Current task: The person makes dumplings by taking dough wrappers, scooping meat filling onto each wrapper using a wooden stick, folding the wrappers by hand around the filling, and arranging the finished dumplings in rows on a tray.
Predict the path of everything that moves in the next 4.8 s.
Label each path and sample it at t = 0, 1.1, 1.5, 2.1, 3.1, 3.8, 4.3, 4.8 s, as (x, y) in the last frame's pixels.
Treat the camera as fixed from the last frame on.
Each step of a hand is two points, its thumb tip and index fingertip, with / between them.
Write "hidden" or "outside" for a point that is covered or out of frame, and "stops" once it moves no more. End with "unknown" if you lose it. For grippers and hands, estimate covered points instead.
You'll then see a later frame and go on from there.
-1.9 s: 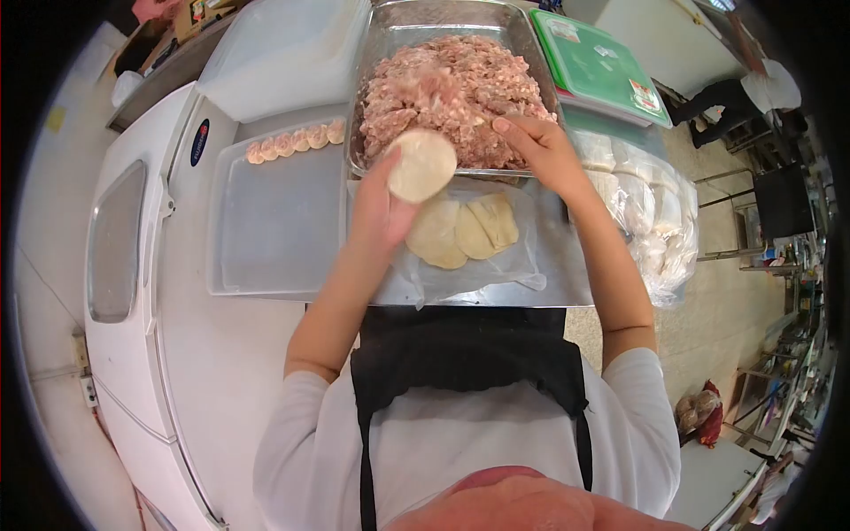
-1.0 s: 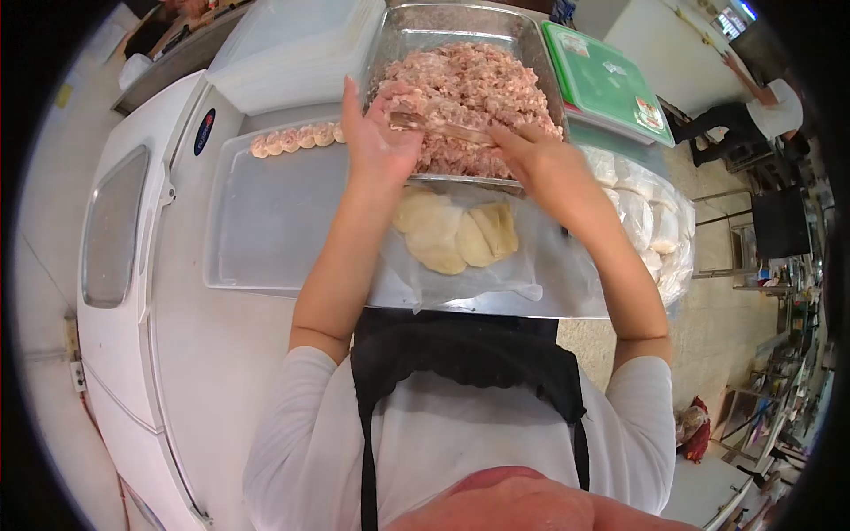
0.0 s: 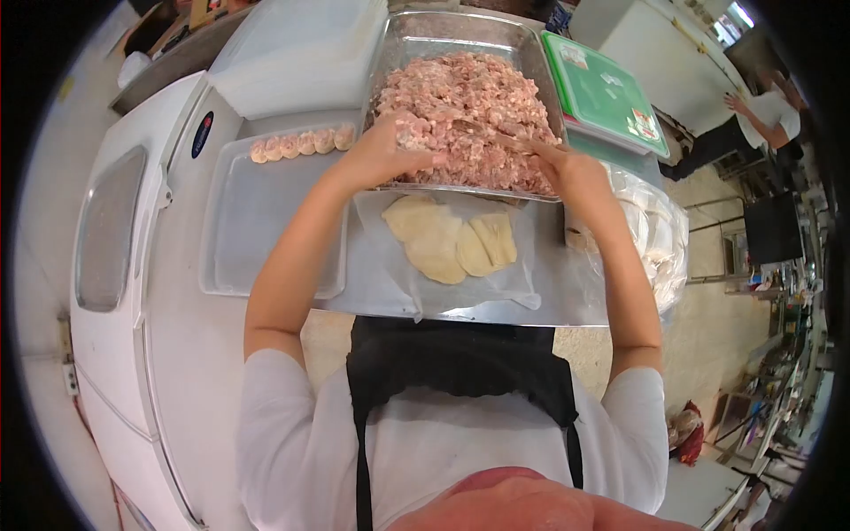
flat wooden stick: (494, 135) (483, 170) (501, 139) (496, 139) (510, 241) (515, 222) (502, 193) (512, 182)
dumpling wrapper / dumpling: (414, 135) (453, 154) (433, 145) (419, 140) (447, 232) (442, 221) (450, 203) (448, 178)
left hand: (437, 160)/(429, 130) (476, 190)/(474, 147) (459, 180)/(452, 141) (443, 164)/(437, 129) (454, 246)/(448, 224) (461, 244)/(458, 211) (473, 235)/(468, 200) (469, 208)/(456, 165)
right hand: (540, 164)/(536, 147) (540, 199)/(533, 187) (559, 167)/(554, 148) (552, 168)/(548, 150) (555, 244)/(563, 250) (554, 231)/(550, 250) (554, 215)/(550, 194) (566, 202)/(562, 181)

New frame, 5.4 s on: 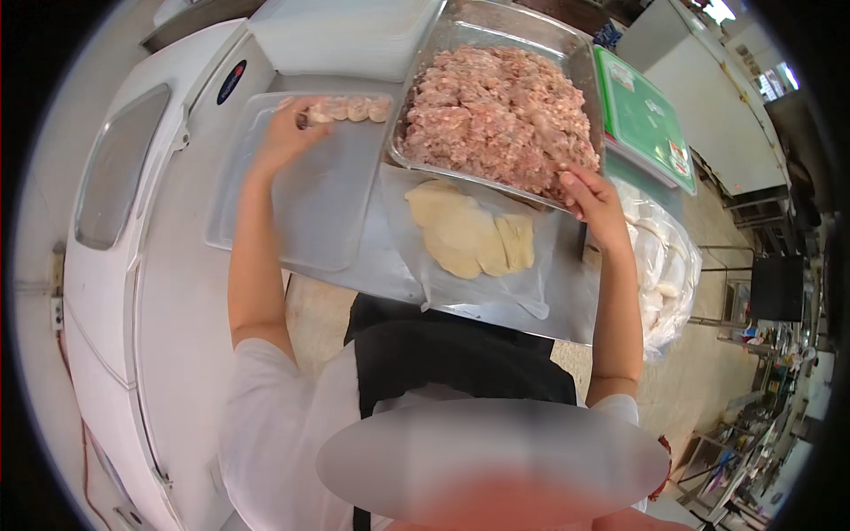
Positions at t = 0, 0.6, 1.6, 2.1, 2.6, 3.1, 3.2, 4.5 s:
flat wooden stick: (555, 146) (557, 123) (478, 161) (487, 146) (461, 163) (577, 149) (580, 155) (507, 169)
dumpling wrapper / dumpling: (312, 117) (272, 111) stops
dumpling wrapper / dumpling: hidden hidden hidden (463, 217) (477, 212) (506, 177) (511, 173) (461, 137)
left hand: (329, 130)/(320, 103) (281, 114)/(263, 89) (453, 228)/(459, 212) (468, 230)/(466, 213) (468, 213)/(466, 207) (497, 186)/(499, 177) (505, 183)/(510, 170) (427, 89)/(465, 103)
right hand: (568, 177)/(559, 168) (573, 170)/(559, 165) (504, 169)/(514, 176) (504, 150)/(516, 153) (496, 171)/(498, 178) (599, 171)/(579, 183) (600, 178)/(580, 188) (565, 209)/(565, 186)

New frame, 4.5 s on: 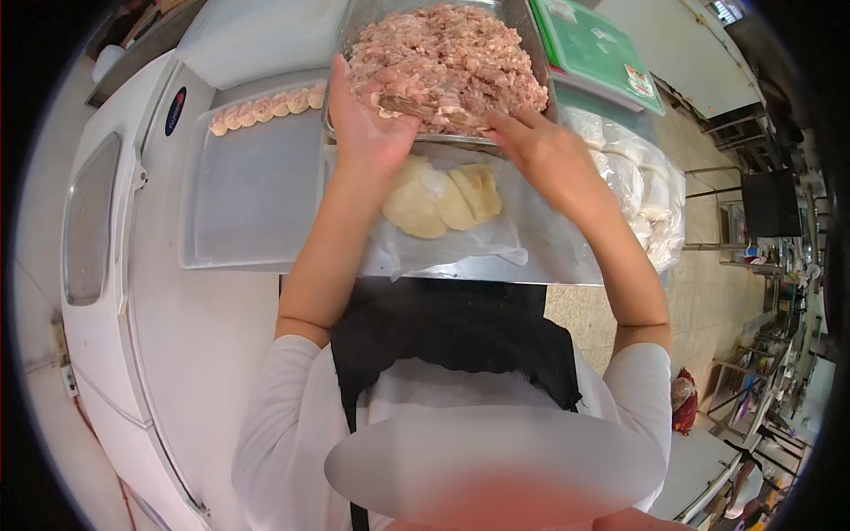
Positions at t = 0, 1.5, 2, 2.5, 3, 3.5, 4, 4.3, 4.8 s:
flat wooden stick: (438, 115) (461, 109) (471, 95) (455, 106) (426, 107) (390, 109) (459, 106) (481, 97) (467, 103)
dumpling wrapper / dumpling: (388, 98) (403, 113) (395, 71) (400, 104) (373, 99) (396, 113) (384, 107) (352, 85) (356, 94)
left hand: (339, 61)/(387, 65) (435, 135)/(421, 111) (430, 98)/(397, 45) (435, 136)/(429, 100) (421, 124)/(413, 86) (433, 148)/(426, 117) (437, 135)/(427, 115) (409, 96)/(379, 76) (393, 113)/(379, 83)
right hand: (509, 141)/(504, 119) (528, 135)/(529, 115) (528, 121)/(527, 102) (520, 122)/(517, 104) (493, 127)/(487, 110) (448, 119)/(461, 143) (487, 112)/(485, 102) (522, 112)/(538, 118) (509, 108)/(511, 124)

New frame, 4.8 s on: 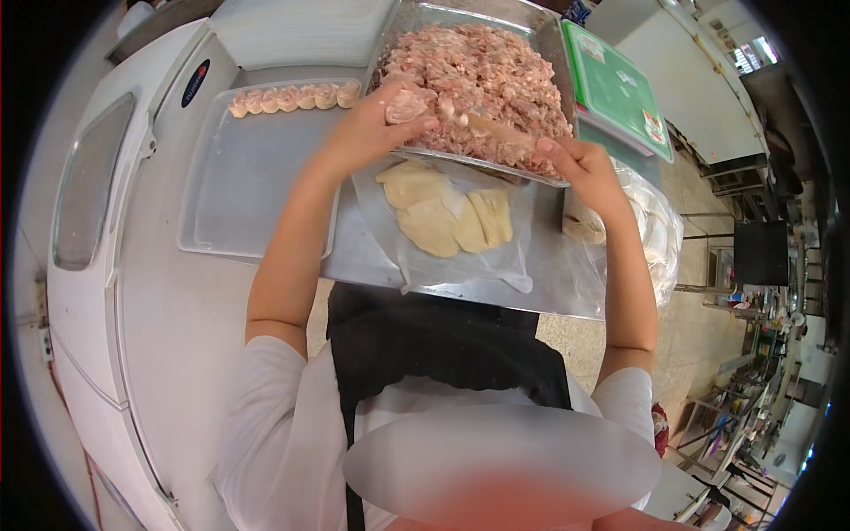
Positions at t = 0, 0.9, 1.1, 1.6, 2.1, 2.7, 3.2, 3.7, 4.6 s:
flat wooden stick: (502, 131) (529, 137) (563, 126) (548, 98) (547, 100) (541, 120) (530, 137) (503, 158) (498, 192)
dumpling wrapper / dumpling: (406, 105) (338, 108) (255, 117) (220, 106) (218, 107) (229, 102) stops
dumpling wrapper / dumpling: hidden hidden hidden hidden hidden hidden (451, 221) (446, 210) (452, 202)
left hand: (431, 129)/(420, 96) (362, 130)/(354, 99) (267, 131)/(249, 111) (225, 112)/(212, 80) (222, 115)/(219, 97) (363, 122)/(360, 87) (460, 242)/(470, 209) (455, 215)/(459, 201) (445, 233)/(453, 196)
right hand: (543, 144)/(540, 159) (577, 179)/(575, 163) (583, 165)/(569, 161) (562, 141)/(544, 141) (560, 141)/(543, 143) (553, 146)/(538, 145) (551, 190)/(540, 180) (542, 206)/(533, 192) (520, 225)/(513, 210)

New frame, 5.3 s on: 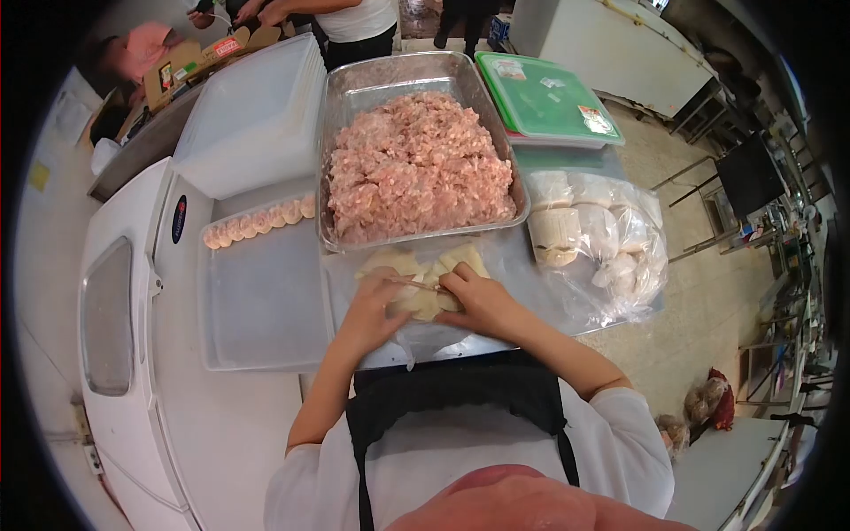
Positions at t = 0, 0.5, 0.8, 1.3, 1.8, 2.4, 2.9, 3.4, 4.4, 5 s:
flat wooden stick: (421, 284) (431, 272) (434, 269) (444, 230) (466, 189) (452, 222) (428, 221) (441, 202) (417, 226) (472, 193)
dumpling wrapper / dumpling: (410, 292) (425, 291) (423, 289) (415, 273) (392, 267) (411, 276) (397, 268) (381, 190) (389, 219) (394, 201)
left hand: (409, 314)/(407, 280) (432, 307)/(427, 278) (423, 302)/(422, 284) (408, 278)/(410, 263) (398, 262)/(401, 255) (403, 265)/(413, 258) (380, 254)/(401, 243) (336, 171)/(369, 152) (419, 243)/(419, 202) (413, 228)/(400, 186)
right hand: (442, 314)/(445, 290) (464, 297)/(461, 279) (471, 292)/(466, 274) (492, 254)/(485, 244) (512, 188)/(517, 182) (491, 215)/(506, 218) (462, 217)/(466, 219) (482, 224)/(480, 209) (479, 252)/(471, 232) (519, 207)/(515, 192)

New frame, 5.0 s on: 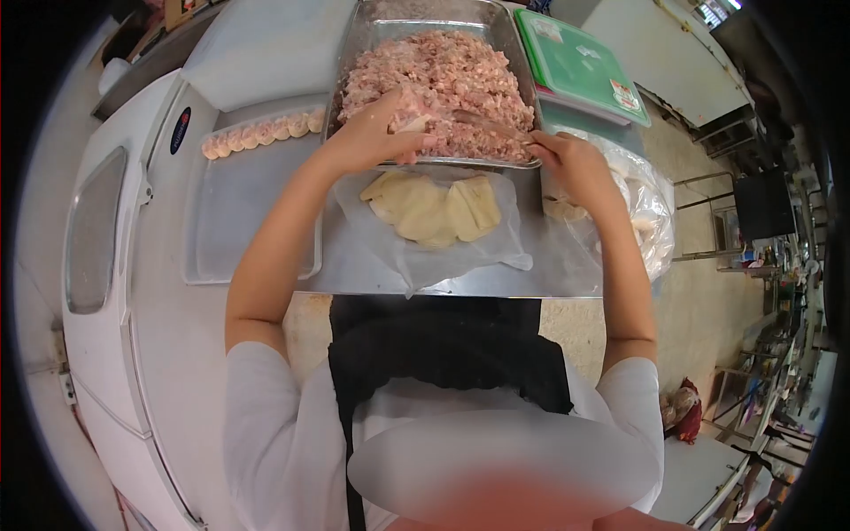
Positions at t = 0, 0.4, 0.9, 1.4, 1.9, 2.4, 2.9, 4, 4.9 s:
flat wooden stick: (491, 126) (452, 137) (433, 124) (485, 99) (491, 95) (469, 87) (514, 139) (468, 143) (482, 153)
dumpling wrapper / dumpling: (410, 117) (413, 131) (387, 116) (285, 144) (311, 134) stops
round dough wrapper: hidden hidden hidden hidden hidden hidden (440, 202) (401, 189) (417, 171)
left hand: (425, 146)/(418, 106) (433, 157)/(427, 122) (423, 142)/(411, 106) (290, 161)/(280, 129) (317, 144)/(307, 106) (311, 147)/(308, 101) (462, 219)/(475, 199) (396, 200)/(390, 186) (408, 169)/(413, 153)
right hand: (538, 149)/(536, 135) (513, 157)/(509, 143) (491, 154)/(490, 138) (500, 120)/(487, 122) (500, 120)/(489, 124) (499, 131)/(490, 130) (551, 142)/(569, 147) (508, 145)/(520, 149) (522, 156)/(533, 159)

